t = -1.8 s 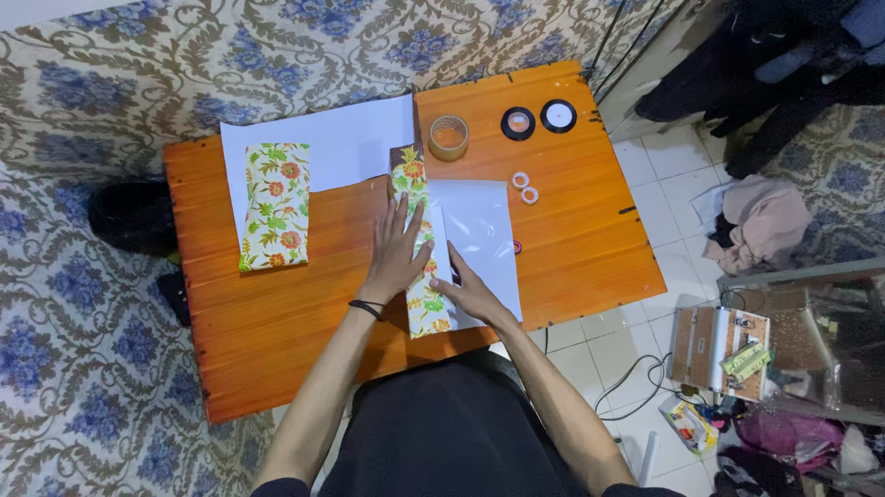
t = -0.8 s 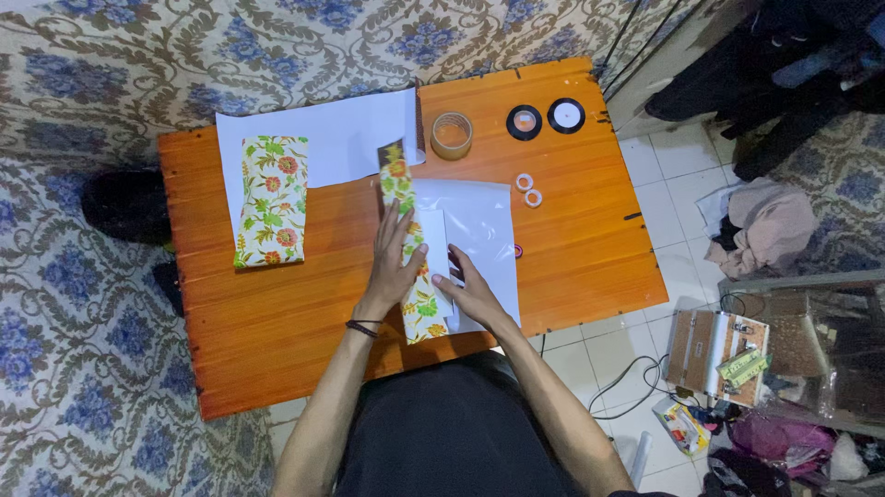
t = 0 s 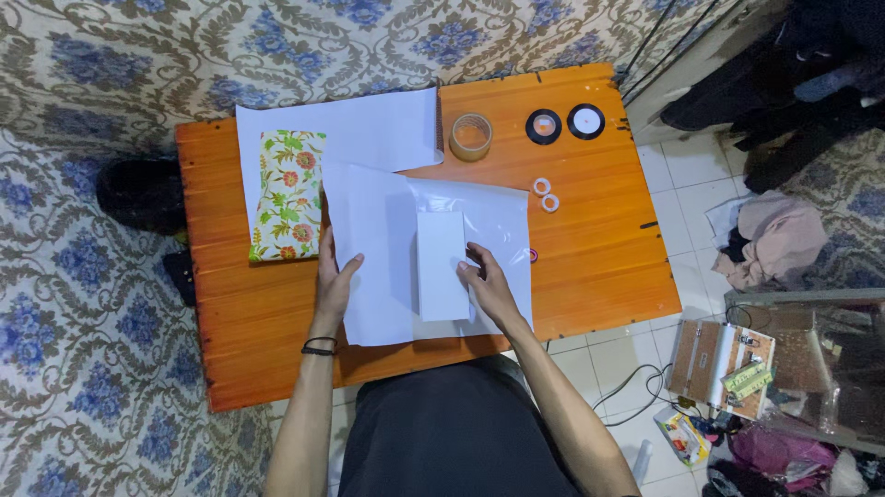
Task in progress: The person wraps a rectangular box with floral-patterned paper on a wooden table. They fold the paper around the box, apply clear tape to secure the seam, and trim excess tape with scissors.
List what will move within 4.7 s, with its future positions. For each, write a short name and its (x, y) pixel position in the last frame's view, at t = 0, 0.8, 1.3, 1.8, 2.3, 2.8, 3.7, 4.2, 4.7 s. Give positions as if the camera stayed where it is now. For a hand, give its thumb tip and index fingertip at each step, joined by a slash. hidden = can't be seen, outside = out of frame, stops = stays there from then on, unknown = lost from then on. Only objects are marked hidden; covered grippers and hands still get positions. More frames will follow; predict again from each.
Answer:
small clear tape roll: (550, 203) (550, 203) (550, 203) (569, 198) (592, 224) (546, 273) (483, 317) (487, 317) (481, 310)
left hand: (358, 254)/(333, 225) (386, 248)/(351, 216) (488, 250)/(483, 226) (556, 243)/(557, 224) (600, 216)/(596, 200) (543, 265)/(545, 242) (464, 314)/(472, 292) (473, 317)/(479, 296) (474, 328)/(469, 300)
right hand: (462, 264)/(469, 243) (488, 265)/(490, 251) (559, 233)/(564, 223) (567, 206)/(580, 193) (595, 235)/(610, 214) (570, 284)/(576, 258) (496, 325)/(494, 304) (499, 321)/(502, 308) (502, 311)/(492, 295)

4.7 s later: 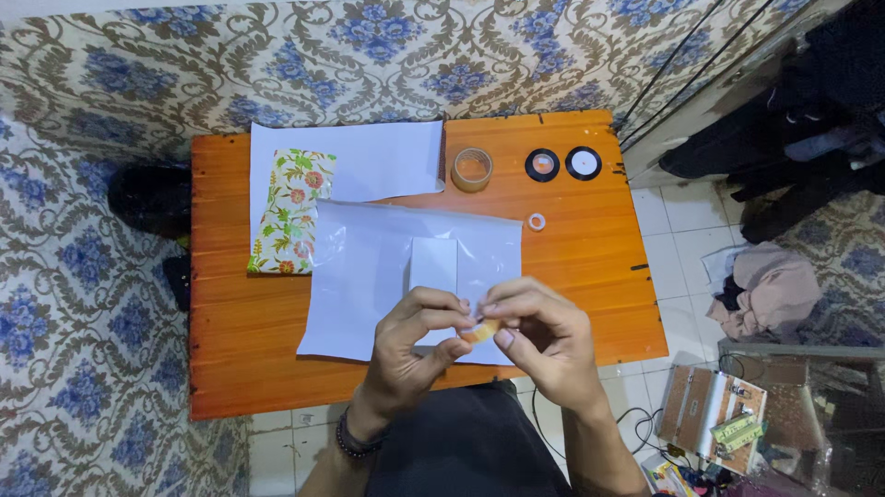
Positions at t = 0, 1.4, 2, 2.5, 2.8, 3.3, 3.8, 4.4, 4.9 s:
small clear tape roll: (478, 331) (468, 342) (468, 348) (467, 347) (467, 347) (470, 348) (463, 336) stops
left hand: (472, 348)/(468, 321) (459, 341)/(473, 322) (461, 346)/(471, 326) (462, 346)/(473, 328) (464, 347)/(473, 327) (467, 349)/(475, 329) (461, 335)/(468, 317) (459, 330)/(469, 312) (458, 327)/(470, 309)
right hand: (500, 334)/(491, 317) (488, 361)/(474, 362) (485, 357)/(470, 363) (488, 350)/(467, 360) (486, 350)/(468, 360) (491, 357)/(469, 362) (498, 341)/(495, 321) (483, 339)/(492, 330) (481, 328)/(487, 322)

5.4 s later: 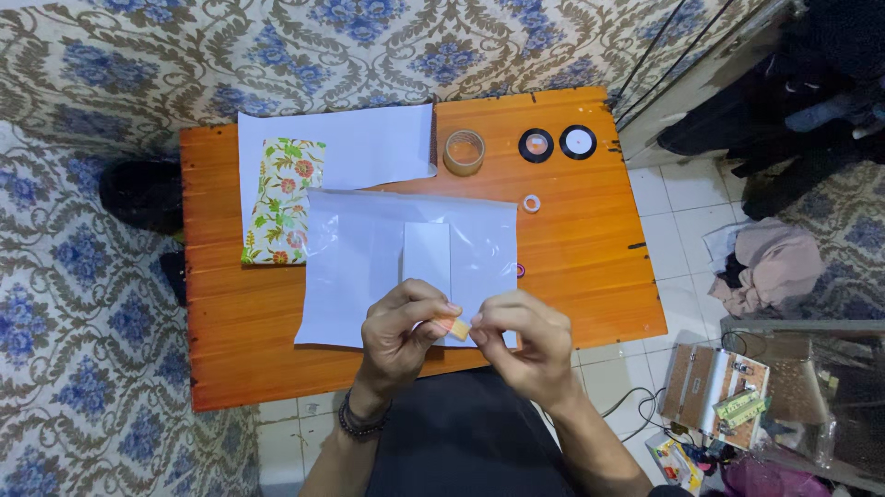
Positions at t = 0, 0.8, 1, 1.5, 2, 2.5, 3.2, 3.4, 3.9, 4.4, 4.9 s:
small clear tape roll: (454, 327) (459, 331) (457, 328) (455, 313) (461, 319) (464, 322) (460, 322) (462, 321) (458, 322) (458, 318) (449, 304)
left hand: (444, 330)/(456, 309) (457, 330)/(465, 311) (455, 322)/(462, 306) (452, 309)/(462, 294) (453, 320)/(462, 300) (460, 325)/(467, 303) (454, 320)/(461, 303) (455, 320)/(463, 303) (452, 319)/(460, 302) (452, 316)/(461, 299) (445, 296)/(458, 286)
right hand: (476, 328)/(483, 320) (484, 333)/(483, 330) (477, 331)/(482, 329) (472, 320)/(479, 316) (478, 320)/(465, 313) (477, 325)/(464, 331) (472, 327)/(457, 330) (480, 324)/(461, 329) (469, 324)/(453, 329) (479, 325)/(458, 322) (469, 311)/(472, 297)

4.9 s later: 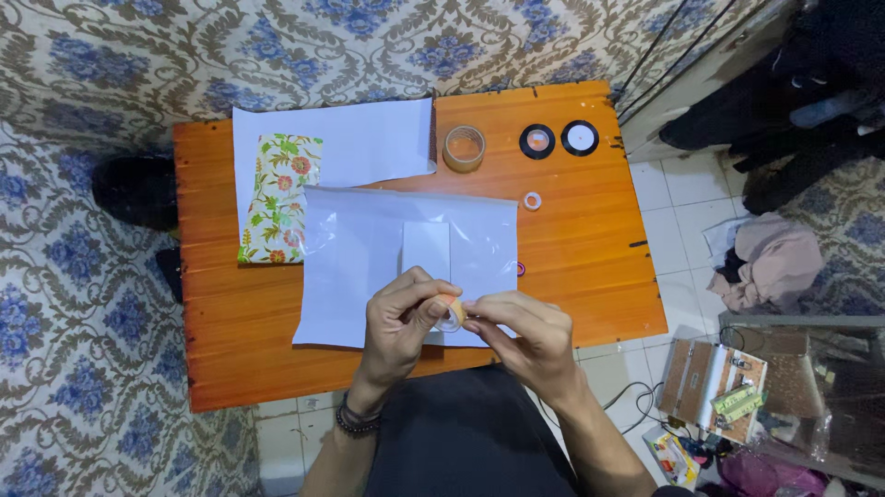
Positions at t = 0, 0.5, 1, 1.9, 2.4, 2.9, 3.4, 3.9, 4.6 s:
small clear tape roll: (448, 312) (444, 312) (439, 313) (448, 331) (453, 332) (452, 331) (456, 343) (456, 336) (455, 333)
left hand: (444, 304)/(457, 293) (441, 300)/(455, 291) (434, 301)/(450, 294) (447, 320)/(461, 311) (452, 323)/(463, 312) (448, 321)/(462, 310) (453, 336)/(466, 321) (456, 328)/(466, 314) (449, 328)/(459, 310)
right hand: (469, 319)/(471, 305) (466, 311)/(471, 303) (458, 317)/(462, 309) (470, 339)/(474, 331) (468, 334)/(476, 330) (479, 333)/(481, 326) (475, 351)/(480, 341) (473, 341)/(478, 336) (470, 344)/(480, 323)

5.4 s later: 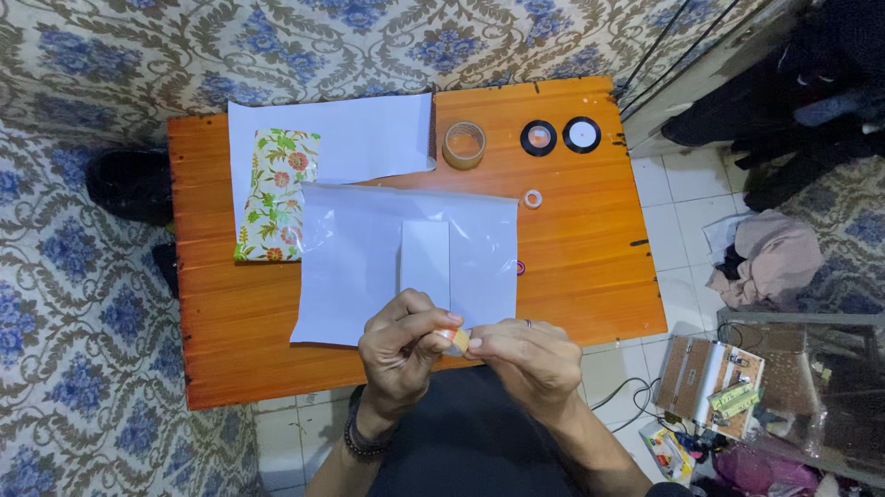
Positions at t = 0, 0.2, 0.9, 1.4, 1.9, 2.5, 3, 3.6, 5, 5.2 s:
small clear tape roll: (455, 341) (458, 339) (459, 340) (457, 334) (454, 331) (450, 326) (440, 306) (441, 304) (438, 311) (441, 303)
left hand: (446, 343)/(456, 318) (449, 343)/(458, 318) (456, 340)/(465, 318) (453, 331)/(464, 312) (450, 326)/(461, 305) (447, 319)/(460, 302) (427, 293)/(447, 286) (428, 292)/(449, 277) (457, 314)/(447, 303) (457, 318)/(446, 281)
right hand: (470, 347)/(477, 339) (472, 343)/(481, 338) (478, 345)/(484, 337) (482, 343)/(483, 335) (468, 343)/(481, 326) (471, 330)/(473, 321) (471, 329)/(478, 329) (469, 306)/(473, 302) (468, 303)/(472, 298) (458, 312)/(466, 305)

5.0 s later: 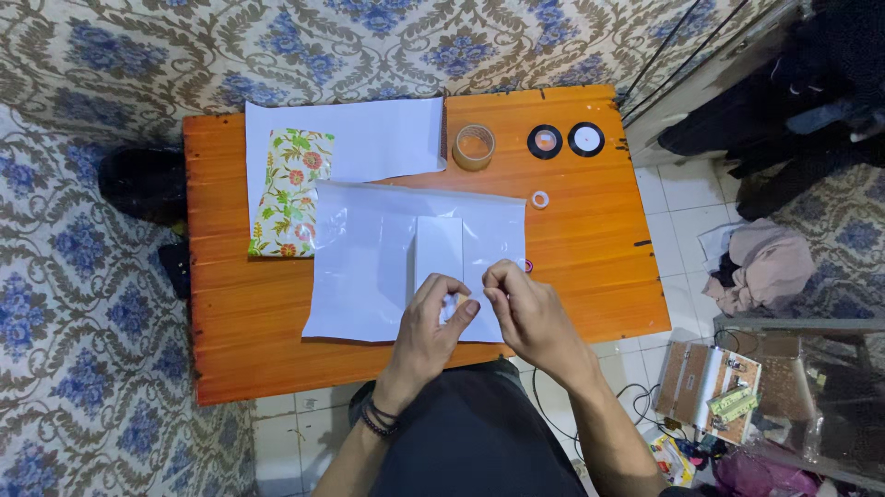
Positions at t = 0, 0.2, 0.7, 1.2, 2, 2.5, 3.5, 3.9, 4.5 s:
floral wrapping paper sheet with glossy white back: (418, 262) (418, 262) (418, 262) (418, 262) (418, 262) (418, 262) (418, 262) (415, 257) (440, 261)
small clear tape roll: (458, 298) (463, 289) (462, 297) (456, 289) (441, 288) (438, 287) (470, 282) (452, 274) (450, 281)
left hand: (476, 301)/(464, 293) (477, 304)/(466, 269) (468, 303)/(460, 296) (459, 291)/(455, 280) (435, 288)/(431, 277) (428, 285)/(425, 275) (337, 280)/(304, 271) (339, 277)/(331, 278) (393, 276)/(385, 272)
right hand: (488, 289)/(492, 285) (479, 297)/(487, 291) (477, 296)/(481, 290) (455, 305)/(455, 280) (437, 293)/(439, 281) (431, 287)/(434, 282) (473, 255)/(469, 261) (449, 251)/(445, 259) (450, 253)/(446, 260)

